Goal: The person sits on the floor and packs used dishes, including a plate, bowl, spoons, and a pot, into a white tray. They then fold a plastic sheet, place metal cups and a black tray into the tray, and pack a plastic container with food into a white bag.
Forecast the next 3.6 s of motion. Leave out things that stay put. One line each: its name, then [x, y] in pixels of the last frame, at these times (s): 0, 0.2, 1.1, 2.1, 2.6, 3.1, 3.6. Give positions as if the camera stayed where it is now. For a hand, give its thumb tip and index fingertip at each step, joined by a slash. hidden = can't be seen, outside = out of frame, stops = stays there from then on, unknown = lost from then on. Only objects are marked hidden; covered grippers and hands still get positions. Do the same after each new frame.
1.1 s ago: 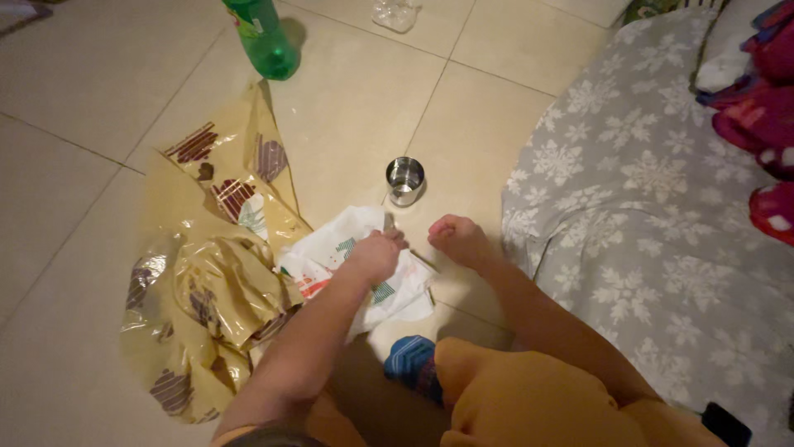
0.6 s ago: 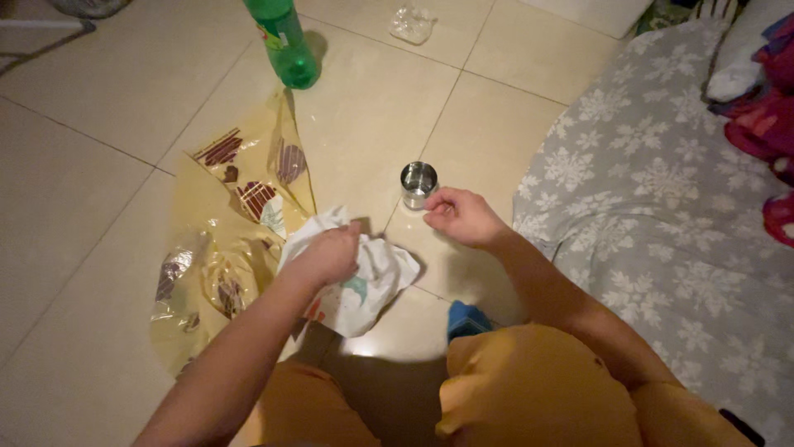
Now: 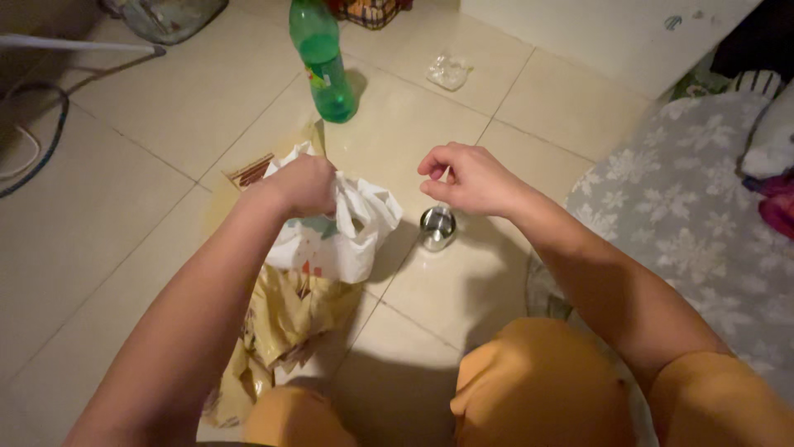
white printed plastic bag: [325, 228] [342, 174] [484, 111] outside outside outside outside
left hand: [327, 207]/[322, 191] [340, 143]/[335, 132] [477, 94]/[479, 89] outside outside outside [724, 9]/[715, 9]
right hand: [433, 187]/[433, 171] [446, 149]/[445, 133] [568, 102]/[570, 95] [733, 37]/[745, 23] [727, 35]/[738, 23] [693, 53]/[704, 39] [722, 48]/[739, 35]

